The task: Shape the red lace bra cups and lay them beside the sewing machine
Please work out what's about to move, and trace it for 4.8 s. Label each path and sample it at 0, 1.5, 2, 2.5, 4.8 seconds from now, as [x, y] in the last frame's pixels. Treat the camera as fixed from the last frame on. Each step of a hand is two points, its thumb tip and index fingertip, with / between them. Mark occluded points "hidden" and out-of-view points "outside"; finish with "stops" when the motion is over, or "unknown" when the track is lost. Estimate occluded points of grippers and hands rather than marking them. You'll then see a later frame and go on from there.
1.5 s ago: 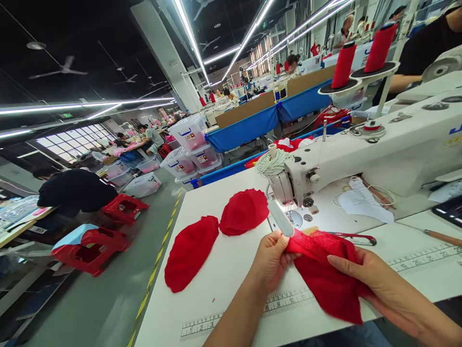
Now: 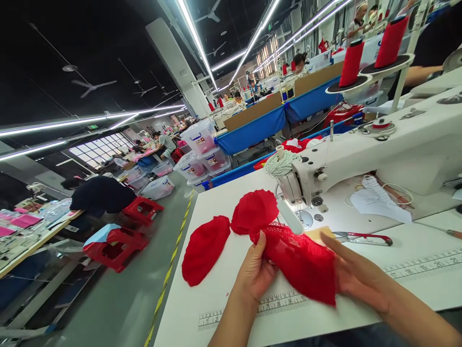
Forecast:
red lace bra cup: [301, 262] [286, 248] [286, 245] [288, 247] [254, 211]
left hand: [268, 230]/[271, 235] [260, 233]/[262, 228] [256, 234]/[254, 226] [257, 237]/[257, 233] [204, 237]/[206, 232]
right hand: [312, 233]/[298, 240] [305, 244]/[308, 254] [320, 239]/[327, 252] [317, 234]/[324, 248] unknown

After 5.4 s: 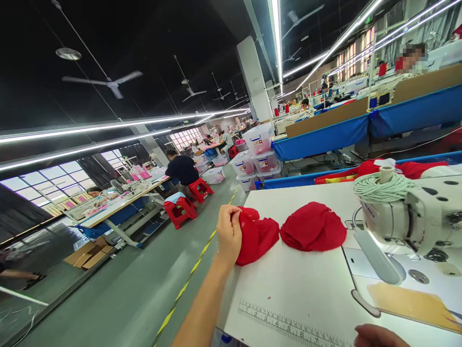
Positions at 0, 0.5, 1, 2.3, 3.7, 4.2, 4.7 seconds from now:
red lace bra cup: [253, 234] [356, 335] [372, 331] [393, 331] [435, 343] [456, 342] [451, 340]
left hand: [234, 211]/[239, 214] [329, 296]/[334, 297] [354, 274]/[357, 277] [394, 318]/[380, 310] [351, 263]/[378, 298] [403, 302]/[381, 293] [406, 302]/[378, 292]

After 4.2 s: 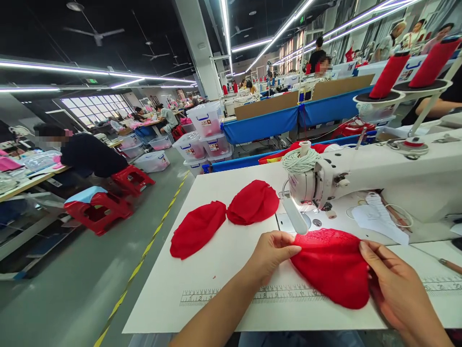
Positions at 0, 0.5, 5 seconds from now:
red lace bra cup: [333, 266] [331, 266] [255, 203]
red lace bra cup: [198, 229] [198, 229] [280, 285]
left hand: [309, 249]/[298, 246] [310, 248]/[296, 246] [260, 278]/[265, 263]
right hand: [354, 243]/[355, 244] [350, 245]/[353, 243] [293, 294]/[288, 276]

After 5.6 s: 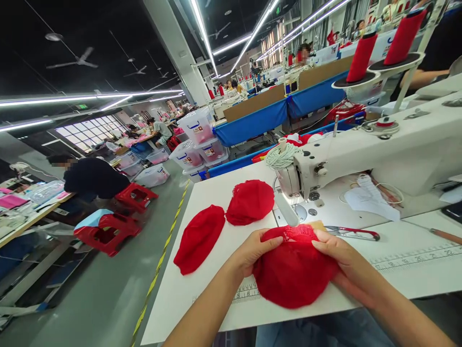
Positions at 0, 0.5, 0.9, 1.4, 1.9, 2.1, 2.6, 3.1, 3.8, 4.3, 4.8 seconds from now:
red lace bra cup: [295, 267] [293, 264] [297, 264] [301, 263] [294, 260] [294, 260] [296, 260] [293, 260] [291, 267] [306, 272] [314, 261]
left hand: [285, 240]/[288, 237] [289, 238]/[290, 241] [288, 252]/[287, 253] [285, 251]/[281, 254] [285, 243]/[283, 244] [285, 243]/[284, 244] [284, 239]/[286, 246] [282, 246]/[283, 249] [294, 249]/[293, 255] [286, 250]/[293, 254] unknown
right hand: [309, 238]/[294, 230] [312, 236]/[307, 242] [321, 232]/[318, 244] [331, 229]/[332, 237] [313, 235]/[306, 227] [313, 234]/[306, 231] [320, 231]/[320, 238] [316, 234]/[312, 233] [316, 248]/[313, 245] [312, 242]/[318, 255] [325, 235]/[327, 247]

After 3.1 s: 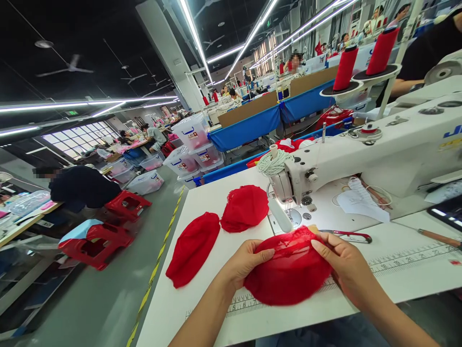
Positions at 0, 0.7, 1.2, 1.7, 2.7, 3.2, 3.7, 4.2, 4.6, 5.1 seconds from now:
red lace bra cup: [289, 267] [287, 275] [302, 279] [310, 267] [313, 267] [311, 269] [295, 284] [278, 282] [287, 260] [287, 262]
left hand: [278, 253]/[279, 255] [289, 255]/[289, 262] [281, 257]/[289, 260] unknown
right hand: [311, 239]/[307, 238] [311, 254]/[308, 250] [307, 247]/[313, 261] [320, 240]/[322, 251] [329, 241]/[329, 248] [334, 241]/[332, 246] [301, 259]/[304, 276] [297, 255]/[298, 253] [309, 232]/[306, 237] [305, 233]/[300, 234]

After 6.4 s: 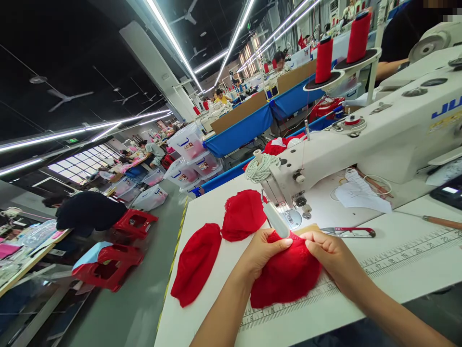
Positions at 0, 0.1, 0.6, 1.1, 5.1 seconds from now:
red lace bra cup: [286, 272] [287, 272] [261, 269] [236, 219] [243, 215]
left hand: [295, 241]/[289, 245] [295, 241]/[288, 246] [245, 236]/[252, 234] [212, 209]/[217, 202] [202, 258]/[200, 273]
right hand: [301, 241]/[299, 252] [302, 239]/[298, 251] [296, 248]/[294, 238] [290, 270]/[284, 261] [274, 267]/[274, 263]

